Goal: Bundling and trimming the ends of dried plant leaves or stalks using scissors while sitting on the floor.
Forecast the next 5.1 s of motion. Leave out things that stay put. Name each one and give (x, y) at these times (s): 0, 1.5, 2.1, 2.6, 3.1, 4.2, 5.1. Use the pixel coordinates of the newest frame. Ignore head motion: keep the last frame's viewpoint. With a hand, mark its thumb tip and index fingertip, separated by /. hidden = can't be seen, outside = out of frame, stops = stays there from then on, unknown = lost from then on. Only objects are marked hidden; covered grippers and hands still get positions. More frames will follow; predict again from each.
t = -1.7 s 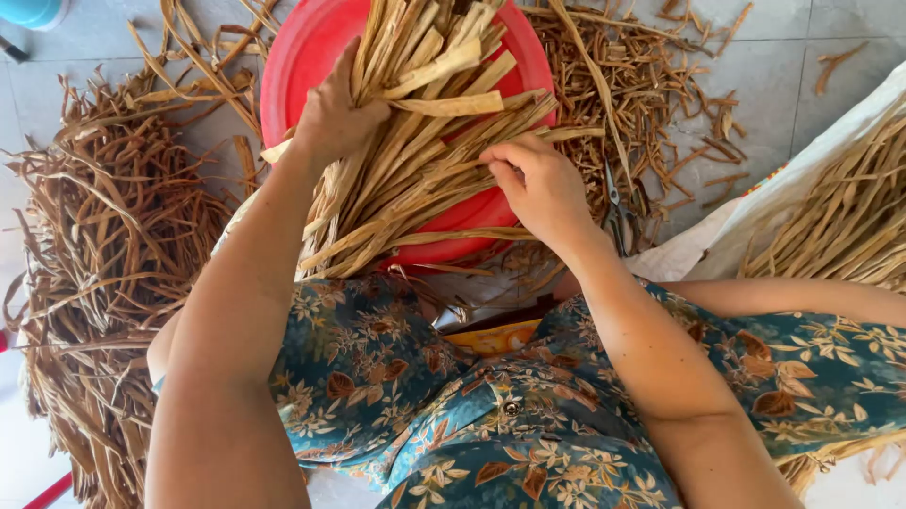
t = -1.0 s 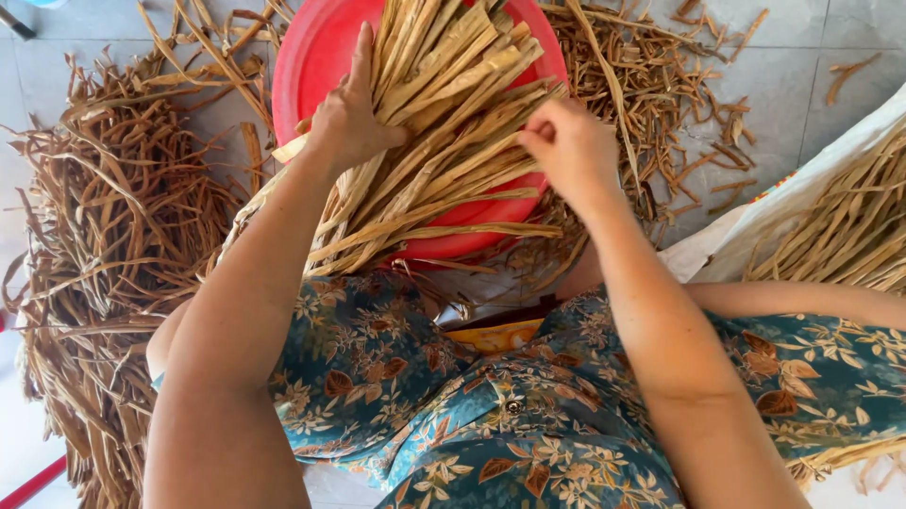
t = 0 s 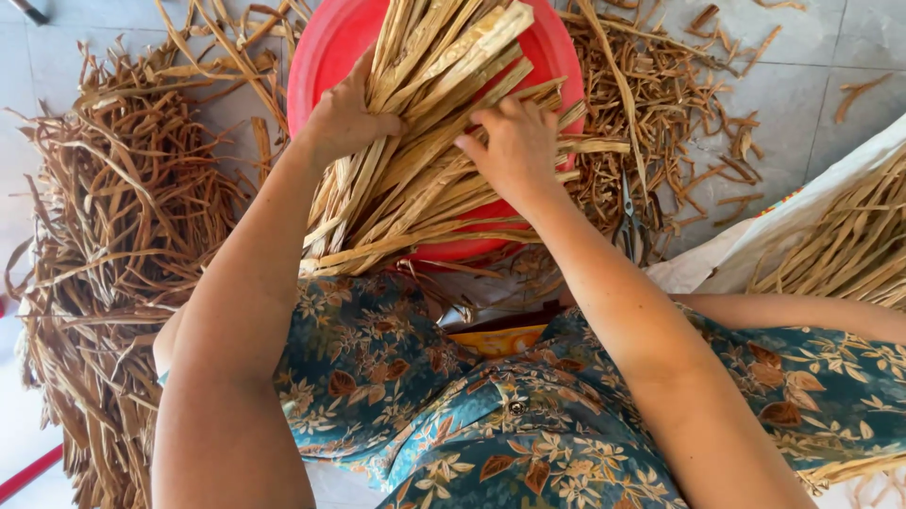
bundle of pale dried stalks: (418, 141) (418, 141) (426, 141) (418, 148) (421, 152) (414, 164) (426, 153)
left hand: (398, 131)/(364, 44) (458, 209)/(421, 73) (447, 184)/(407, 63) (448, 181)/(407, 59) (455, 180)/(410, 57) (478, 167)/(442, 66) (501, 161)/(434, 35)
right hand: (458, 142)/(473, 122) (469, 178)/(465, 173) (591, 66)/(586, 74) unknown

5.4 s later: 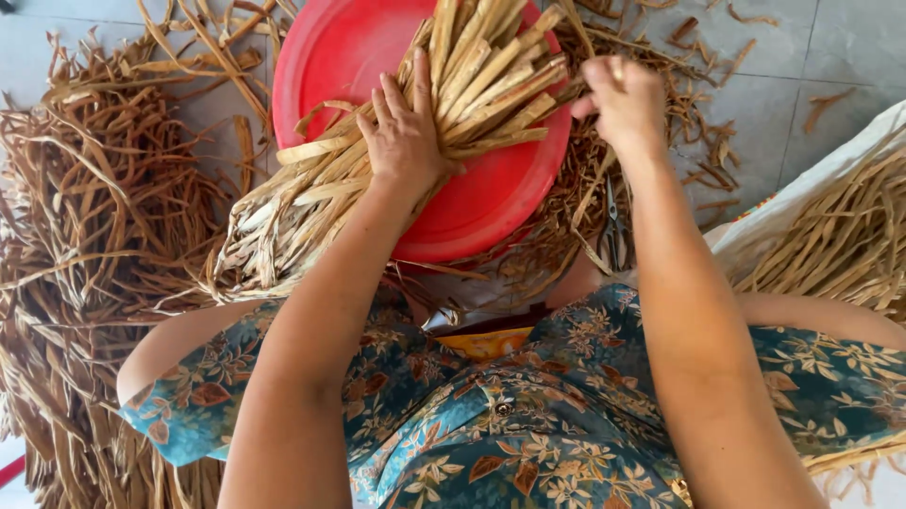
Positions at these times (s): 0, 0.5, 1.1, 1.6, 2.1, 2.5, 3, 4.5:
bundle of pale dried stalks: (396, 153) (374, 110) (349, 135) (356, 124) (378, 139) (406, 124) (410, 119) (412, 117)
dark-handled metal scissors: (612, 226) (612, 226) (612, 226) (612, 226) (612, 226) (612, 226) (606, 212) (637, 178)
long tapering dried stalk: (602, 78) (487, 185) (487, 186) (486, 187) (482, 202) (472, 182) (340, 40) (340, 40)
left hand: (463, 176)/(413, 51) (403, 108)/(358, 36) (379, 151)/(374, 70) (387, 140)/(390, 85) (414, 156)/(410, 100) (450, 121)/(389, 47) (444, 122)/(361, 20) (536, 148)/(539, 149)
right hand: (586, 81)/(582, 85) (485, 203)/(474, 185) (400, 94)/(399, 94) (428, 125)/(424, 126) (428, 140)/(418, 138) (484, 203)/(484, 181) (596, 235)/(614, 225) (614, 209)/(622, 179)

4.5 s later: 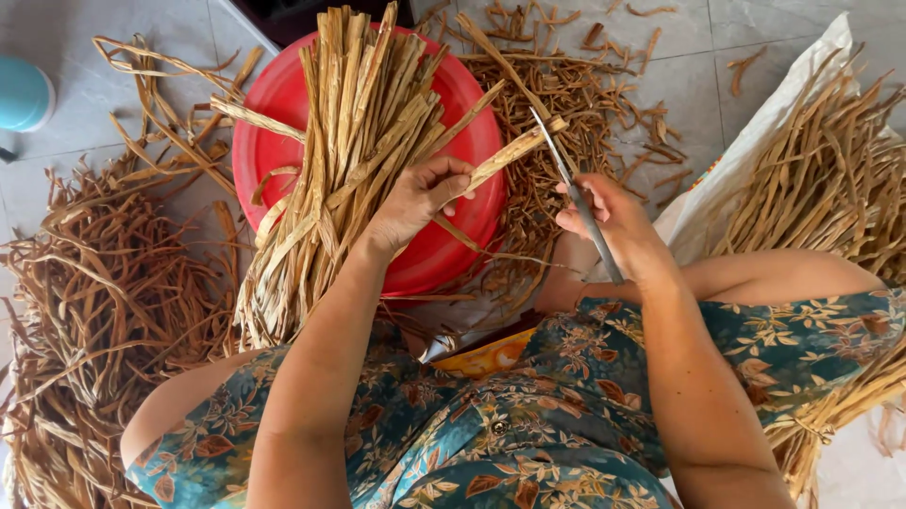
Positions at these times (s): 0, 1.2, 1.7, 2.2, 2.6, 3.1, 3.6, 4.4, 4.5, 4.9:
bundle of pale dried stalks: (347, 177) (350, 190) (365, 198) (366, 188) (369, 191) (365, 201) (361, 194) (374, 196) (373, 196) (369, 202)
dark-handled metal scissors: (571, 187) (482, 166) (489, 171) (505, 176) (495, 173) (500, 176) (507, 174) stops
left hand: (470, 179)/(476, 178) (458, 240)/(444, 185) (479, 249)/(442, 175) (487, 244)/(445, 171) (412, 161)/(365, 115) (435, 180)/(366, 133) (435, 189)/(409, 151) (355, 151)/(362, 137) (371, 160)/(378, 148) (387, 187)/(403, 157)
right hand: (558, 219)/(562, 188) (467, 175)/(482, 160) (478, 168)/(490, 166) (485, 160)/(501, 174) (481, 161)/(494, 156) (482, 159)/(501, 154) (499, 162)/(510, 152) (496, 158)/(514, 148) (495, 159)/(509, 148) (500, 158)/(527, 152)

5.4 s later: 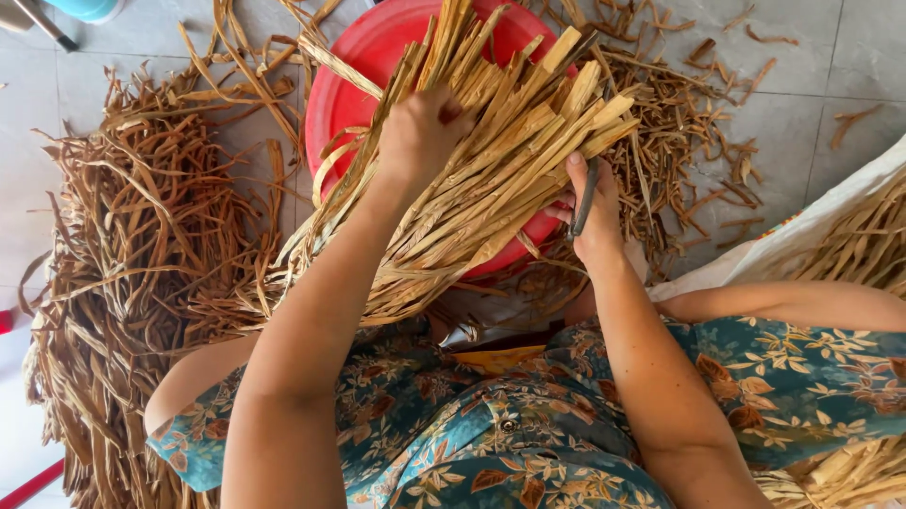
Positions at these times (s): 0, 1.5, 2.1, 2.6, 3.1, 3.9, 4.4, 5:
dark-handled metal scissors: (589, 181) (591, 178) (593, 180) (700, 150) (594, 175) (619, 204) (582, 209) (577, 200)
left hand: (469, 119)/(454, 117) (450, 140)/(458, 121) (443, 121)/(443, 105) (423, 81)/(426, 79) (525, 88)/(514, 84) (427, 103)/(383, 66) (412, 93)/(404, 87) (527, 245)/(486, 121)
right hand: (578, 161)/(599, 158) (580, 162)/(599, 159) (577, 158)/(582, 153) (668, 165)/(705, 154) (571, 222)/(583, 169) (606, 189)/(602, 191) (573, 193)/(571, 193) (565, 179)/(564, 170)

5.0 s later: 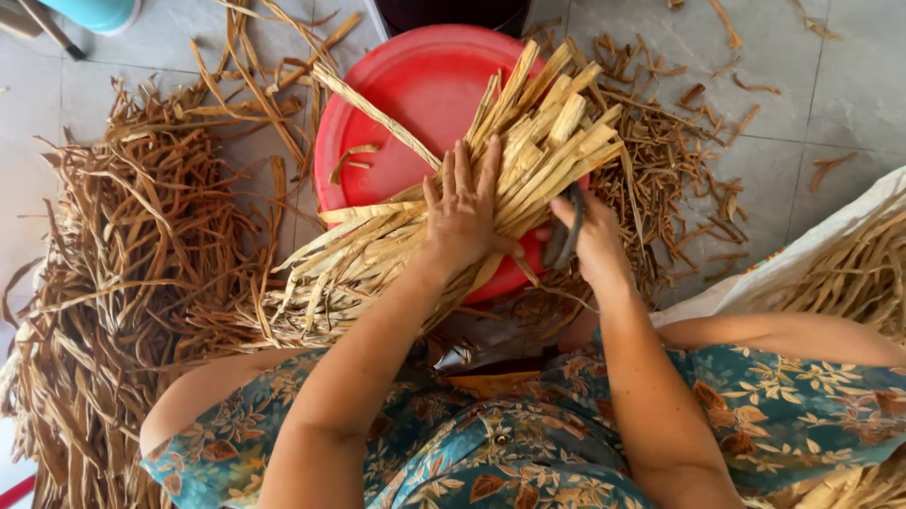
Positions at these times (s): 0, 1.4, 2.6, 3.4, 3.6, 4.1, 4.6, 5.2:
bundle of pale dried stalks: (446, 212) (439, 212) (418, 193) (419, 194) (418, 199) (401, 208) (422, 207) (437, 207)
dark-handled metal scissors: (569, 219) hidden hidden hidden hidden (630, 236) stops
long tapering dried stalk: (396, 131) (396, 131) (396, 131) (396, 131) (396, 131) (483, 223) (498, 234) (533, 226)
left hand: (522, 260)/(488, 140) (507, 242)/(442, 136) (455, 207)/(395, 114) (466, 201)/(426, 116) (469, 197)/(433, 115) (444, 182)/(404, 111) (476, 185)/(437, 117) (483, 213)/(436, 120)
right hand: (559, 199)/(557, 191) (558, 20)/(538, 21) (532, 69)/(505, 64) (562, 111)/(547, 109) (538, 105)/(526, 97) (539, 179)/(535, 182) (552, 249)/(557, 243) (530, 221)/(525, 222)

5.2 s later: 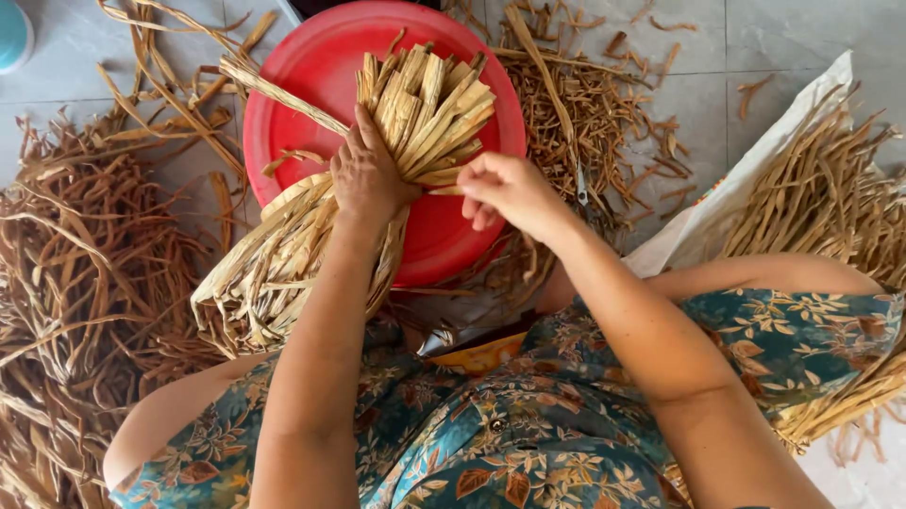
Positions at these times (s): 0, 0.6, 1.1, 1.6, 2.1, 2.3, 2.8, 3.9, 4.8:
bundle of pale dried stalks: (361, 191) (348, 203) (333, 219) (333, 219) (333, 219) (333, 219) (333, 219) (322, 209) (348, 192)
long tapering dried stalk: (446, 189) (319, 175) (327, 145) (320, 141) (345, 124) (353, 123) (348, 127) (335, 122) (317, 109)
left hand: (417, 192)/(348, 101) (418, 197)/(386, 143) (316, 130)/(298, 137) (346, 159)/(326, 140) (340, 163)/(331, 157) (321, 158)/(319, 154) (337, 151)/(327, 153) (357, 153)/(315, 117) (393, 152)/(386, 146)
right hand: (460, 191)/(457, 193) (330, 170)/(328, 172) (313, 141)/(315, 139) (321, 122)/(324, 126) (368, 100)/(368, 102) (382, 97)/(383, 103) (378, 100)/(376, 106) (360, 109)/(360, 111) (356, 159)/(313, 159)

